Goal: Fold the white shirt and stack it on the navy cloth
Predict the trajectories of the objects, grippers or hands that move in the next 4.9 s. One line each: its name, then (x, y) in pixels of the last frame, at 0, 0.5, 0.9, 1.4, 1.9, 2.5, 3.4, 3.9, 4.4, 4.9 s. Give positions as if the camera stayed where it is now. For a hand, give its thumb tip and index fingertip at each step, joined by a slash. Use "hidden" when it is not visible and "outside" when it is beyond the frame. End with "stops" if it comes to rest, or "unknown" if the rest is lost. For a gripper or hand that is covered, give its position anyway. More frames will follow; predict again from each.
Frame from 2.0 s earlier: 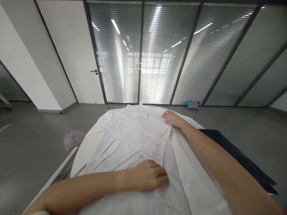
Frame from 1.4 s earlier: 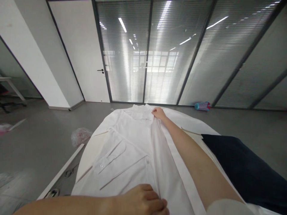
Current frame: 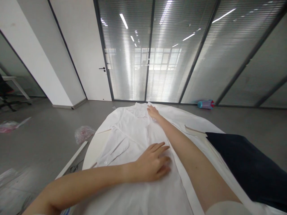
white shirt: (140, 149) (142, 153) (141, 156) (136, 159) (138, 159) (145, 159) (140, 156) (141, 155) (141, 156) (143, 158)
left hand: (170, 171)/(170, 161) outside (135, 180)/(137, 178) (98, 176)/(99, 165) (93, 189)/(98, 159) outside/(153, 205) outside unknown
right hand: (148, 108)/(147, 106) (141, 115)/(145, 111) (128, 117)/(128, 114) (118, 121)/(122, 119) (131, 118)/(131, 113) (140, 119)/(141, 117) (144, 113)/(145, 112) (145, 112)/(145, 112) (145, 110)/(146, 110) (144, 147)/(155, 158)

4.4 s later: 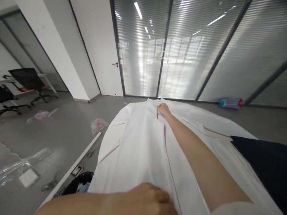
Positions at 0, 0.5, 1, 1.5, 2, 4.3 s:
white shirt: (152, 152) (154, 154) (157, 154) (162, 154) (160, 150) (158, 153)
left hand: outside (150, 119)/(156, 117) (154, 112)/(158, 114) (158, 110)/(158, 112) (157, 113)/(159, 108) (165, 119)/(164, 111)
right hand: (157, 107)/(158, 107) (156, 144)/(167, 157) outside outside (171, 183)/(178, 183) (132, 214)/(127, 196)

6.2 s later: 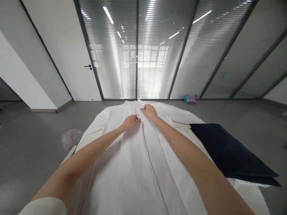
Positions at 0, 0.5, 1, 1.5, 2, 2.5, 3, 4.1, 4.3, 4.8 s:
white shirt: (140, 152) (136, 148) (143, 153) (145, 159) (143, 158) (143, 145) (141, 139) (141, 137) stops
left hand: (140, 120)/(138, 122) (158, 169)/(159, 148) outside (109, 212)/(134, 210) (118, 199)/(138, 183) (132, 151)/(130, 151) (130, 144)/(125, 133) (141, 148)/(142, 142) (138, 149)/(139, 139) (126, 140)/(126, 135)
right hand: (141, 109)/(143, 111) (138, 112)/(139, 112) (140, 128)/(136, 126) (182, 202)/(170, 201) (177, 188)/(161, 182) (163, 155)/(162, 160) (158, 143)/(159, 147) (141, 148)/(139, 138) (140, 149)/(141, 137) (155, 138)/(157, 140)

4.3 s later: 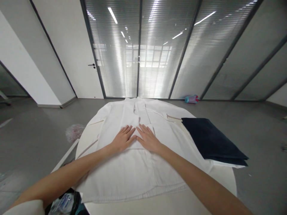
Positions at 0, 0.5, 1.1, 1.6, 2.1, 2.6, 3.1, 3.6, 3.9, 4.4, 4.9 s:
left hand: (134, 136)/(136, 129) (124, 129)/(124, 126) (123, 127)/(122, 121) (141, 138)/(143, 130) (140, 138)/(141, 130) (122, 140)/(120, 133) (125, 139)/(125, 131) (125, 138)/(125, 133) (132, 135)/(136, 130) (137, 140)/(141, 130) (128, 133)/(128, 124)
right hand: (136, 136)/(137, 127) (150, 129)/(152, 131) (149, 127)/(150, 128) (150, 125)/(151, 126) (152, 138)/(153, 130) (153, 138)/(152, 136) (154, 139)/(152, 138) (154, 139)/(152, 139) (154, 140)/(152, 139) (135, 138)/(137, 126) (138, 138)/(141, 128)

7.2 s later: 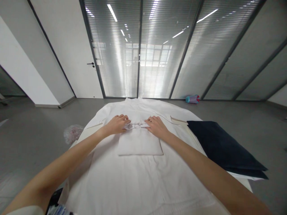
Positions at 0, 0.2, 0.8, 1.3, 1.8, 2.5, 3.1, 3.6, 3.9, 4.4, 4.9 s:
left hand: (125, 128)/(130, 123) (127, 125)/(129, 125) (134, 124)/(136, 123) (133, 125)/(137, 124) (129, 131)/(132, 123) (123, 127)/(127, 127) (132, 128)/(131, 128) (135, 127)/(138, 126) (135, 132)/(138, 128) (142, 127)/(148, 125) (143, 132)/(150, 130)
right hand: (147, 127)/(146, 123) (150, 124)/(148, 125) (145, 125)/(144, 124) (147, 126)/(145, 125) (149, 127)/(148, 126) (134, 126)/(133, 126) (140, 122)/(140, 120) (149, 129)/(149, 127) (152, 134)/(148, 131) (151, 153)/(147, 146) (145, 147)/(141, 145)

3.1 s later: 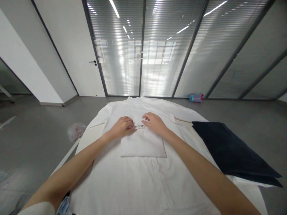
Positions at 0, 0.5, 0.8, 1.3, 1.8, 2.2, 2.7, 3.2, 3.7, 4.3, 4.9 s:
white shirt: (142, 136) (143, 135) (143, 135) (141, 136) (140, 136) (138, 130) (141, 125) stops
left hand: (135, 128)/(134, 128) (137, 127)/(140, 126) (137, 132)/(141, 128) (145, 128)/(151, 125) (146, 132)/(153, 130) (144, 125)/(144, 128) (130, 119)/(129, 121) (129, 115)/(127, 118) (133, 117)/(134, 117) (134, 114)/(136, 113) (135, 117)/(134, 116)
right hand: (143, 122)/(143, 119) (152, 129)/(152, 127) (155, 134)/(150, 132) (154, 155)/(149, 146) (147, 148)/(144, 146) (144, 125)/(144, 123) (148, 114)/(152, 117) (154, 120)/(154, 120) (153, 119)/(153, 112) (139, 118)/(140, 115) (146, 117)/(146, 118)

